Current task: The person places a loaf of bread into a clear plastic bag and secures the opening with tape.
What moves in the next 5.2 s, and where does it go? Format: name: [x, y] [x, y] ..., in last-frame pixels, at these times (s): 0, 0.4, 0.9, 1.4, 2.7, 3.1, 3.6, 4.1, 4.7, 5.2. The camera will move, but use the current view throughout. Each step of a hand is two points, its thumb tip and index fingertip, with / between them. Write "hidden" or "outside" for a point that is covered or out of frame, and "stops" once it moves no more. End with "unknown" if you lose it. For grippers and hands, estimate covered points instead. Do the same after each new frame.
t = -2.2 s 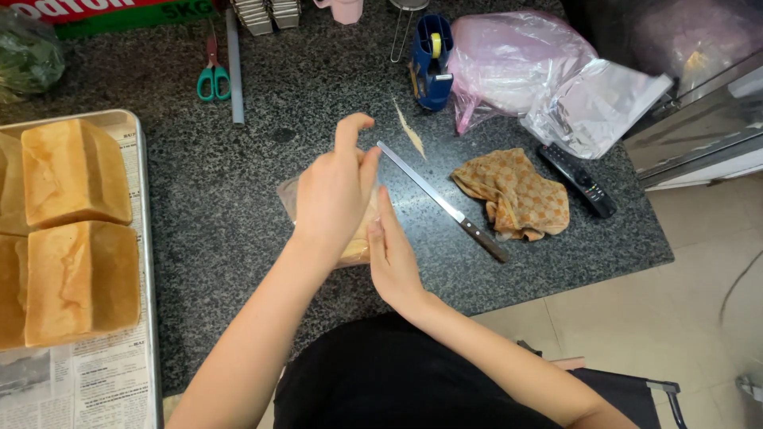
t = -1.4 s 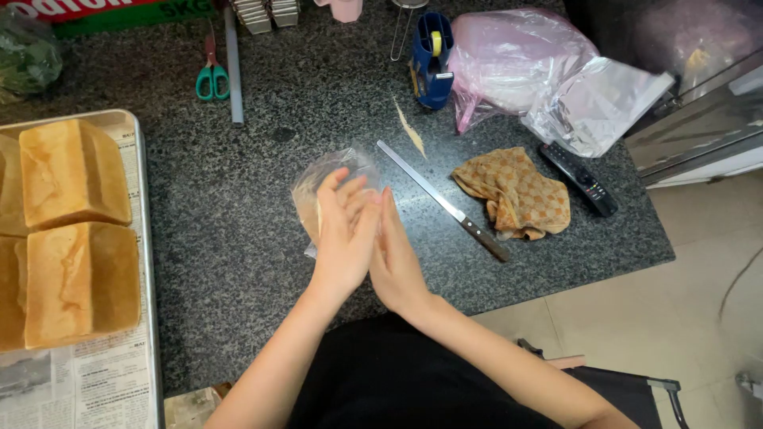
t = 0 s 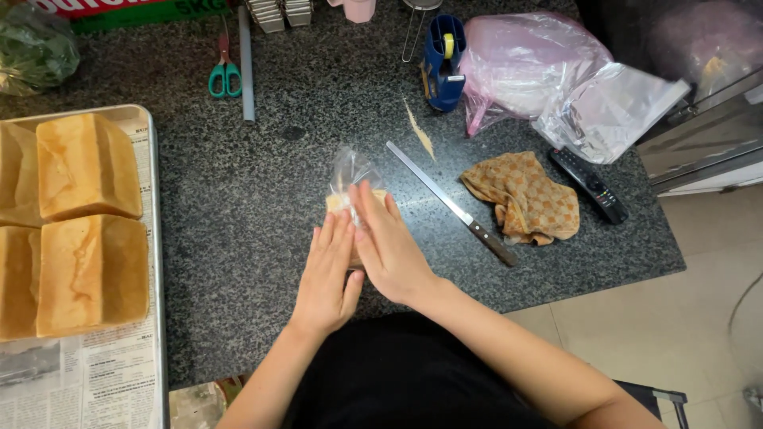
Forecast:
bread loaf in clear plastic bag: [353, 212] [358, 226] [356, 230] [359, 231] [355, 226] [357, 231] [354, 229] [355, 230] stops
left hand: [360, 269]/[348, 222] [354, 271]/[355, 233] [349, 272]/[360, 239] [351, 272]/[364, 238] [348, 275]/[371, 243] [348, 273]/[366, 251] [331, 195]/[340, 185] [343, 205]/[343, 190] [336, 218]/[335, 184] [333, 261]/[345, 231]
right hand: [358, 233]/[360, 186] [375, 210]/[372, 170] [384, 173]/[377, 136] [341, 193]/[327, 182] [366, 218]/[367, 158] [349, 211]/[339, 192] [356, 209]/[351, 174] [352, 209]/[346, 178] [357, 206]/[348, 194] [370, 254]/[352, 237]

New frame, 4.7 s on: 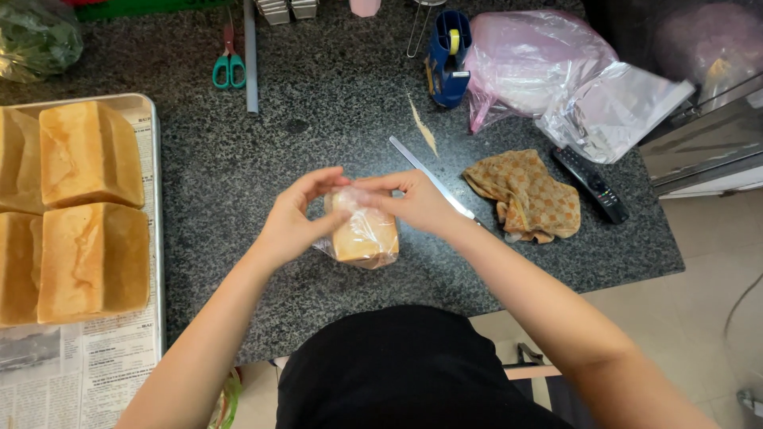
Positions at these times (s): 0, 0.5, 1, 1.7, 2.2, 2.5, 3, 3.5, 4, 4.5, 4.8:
bread loaf in clear plastic bag: [362, 228] [360, 228] [366, 210] [371, 212] [375, 170] [372, 150] stops
left hand: [345, 211]/[345, 177] [342, 253]/[354, 224] [362, 247]/[361, 219] [373, 242]/[365, 218] [374, 182]/[366, 161] [372, 184]/[367, 160] [377, 185]/[371, 162] stops
right hand: [366, 200]/[357, 187] [378, 248]/[360, 230] [386, 239]/[370, 222] [459, 70]/[461, 80] [464, 54]/[461, 61] [473, 80]/[472, 85] [483, 89]/[470, 107] [483, 79]/[468, 99] [467, 83]/[466, 94] [463, 99]/[458, 101] [467, 114]/[466, 116]

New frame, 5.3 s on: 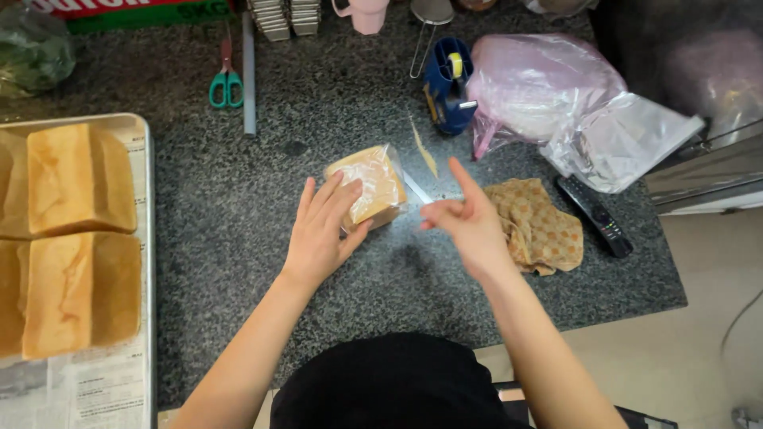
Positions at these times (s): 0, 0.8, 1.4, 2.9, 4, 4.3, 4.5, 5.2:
bread loaf in clear plastic bag: [365, 188] [359, 190] [358, 191] [379, 204] [355, 257] [357, 254] [357, 254] [358, 262]
left hand: [368, 223]/[356, 188] [363, 231]/[364, 196] [363, 232]/[372, 208] [392, 218]/[372, 116] [355, 309]/[293, 237] [300, 270]/[308, 259] [301, 270]/[309, 263] [293, 274]/[302, 272]
right hand: [431, 208]/[448, 170] [413, 223]/[405, 207] [433, 220]/[384, 216] [394, 237]/[338, 244] [411, 243]/[411, 221] [422, 238]/[422, 251] [424, 236]/[423, 250] [427, 237]/[430, 250]

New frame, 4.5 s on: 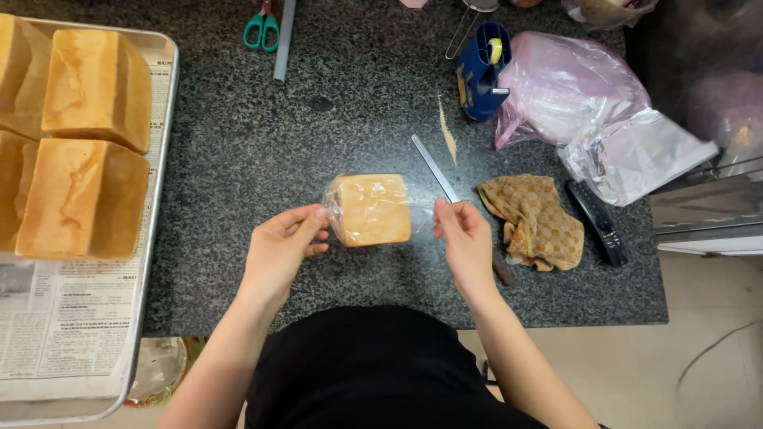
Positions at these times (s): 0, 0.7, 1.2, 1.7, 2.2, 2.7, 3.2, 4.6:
bread loaf in clear plastic bag: [373, 210] [373, 218] [376, 215] [383, 204] [359, 225] [355, 217] [353, 215] [360, 223]
left hand: [317, 215]/[323, 211] [308, 216]/[316, 219] [323, 217]/[331, 216] [345, 155]/[356, 155] [334, 180]/[333, 148] [359, 270]/[351, 248] [352, 247]/[335, 224] [357, 227]/[341, 189]
right hand: [443, 204]/[438, 218] [445, 205]/[446, 219] [447, 204]/[434, 215] [433, 236]/[425, 250] [415, 267]/[417, 262] [379, 269]/[369, 240] [374, 236]/[384, 237] [357, 189]/[356, 172]

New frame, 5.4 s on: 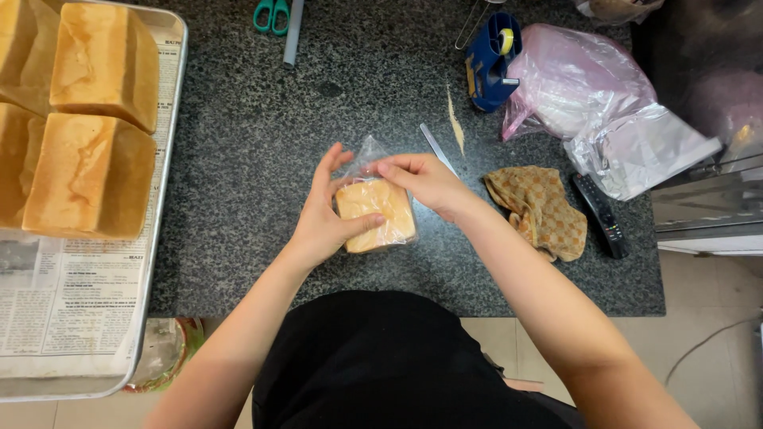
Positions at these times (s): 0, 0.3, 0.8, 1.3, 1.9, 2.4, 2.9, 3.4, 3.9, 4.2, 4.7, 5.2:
bread loaf in clear plastic bag: [376, 212] [376, 215] [376, 220] [368, 225] [377, 216] [382, 218] [409, 216] [432, 208] [446, 161] stops
left hand: [380, 219]/[338, 146] [380, 221]/[323, 144] [379, 222]/[339, 153] [375, 222]/[366, 184] [367, 234]/[372, 201] [382, 257]/[383, 214] [407, 250]/[411, 218] [437, 230]/[447, 204] [440, 191]/[445, 168] stops
right hand: [381, 167]/[370, 170] [370, 178]/[360, 171] [365, 191]/[354, 182] [367, 213]/[363, 199] [388, 228]/[384, 201] [390, 230]/[395, 206] [419, 217]/[431, 185] [447, 203]/[455, 172] [493, 127]/[489, 116] [521, 79]/[517, 85] [509, 69]/[503, 77] [520, 89]/[513, 97]

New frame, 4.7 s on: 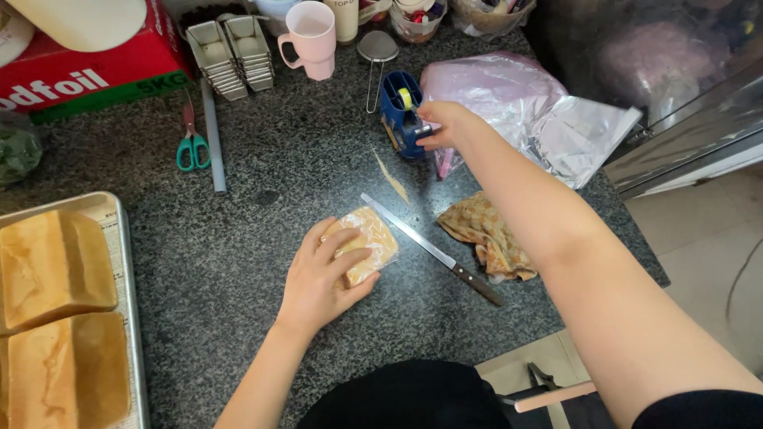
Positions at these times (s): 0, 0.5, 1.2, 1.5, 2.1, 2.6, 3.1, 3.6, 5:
bread loaf in clear plastic bag: [361, 244] [361, 247] [362, 254] [362, 254] [360, 254] [359, 259] [334, 278] [299, 295] [296, 300]
left hand: [373, 276]/[366, 254] [371, 280]/[364, 258] [372, 289]/[365, 266] [372, 289]/[365, 266] [370, 290]/[363, 267] [369, 291]/[363, 269] [339, 305]/[336, 291] [310, 314]/[278, 292] [318, 330]/[306, 304]
right hand: [417, 109]/[418, 116] [435, 123]/[433, 132] [433, 126]/[444, 141] [427, 130]/[432, 140] [429, 140]/[430, 141] [416, 164]/[418, 173] [419, 234]/[416, 218] [350, 314]/[350, 280] [368, 280]/[311, 282]

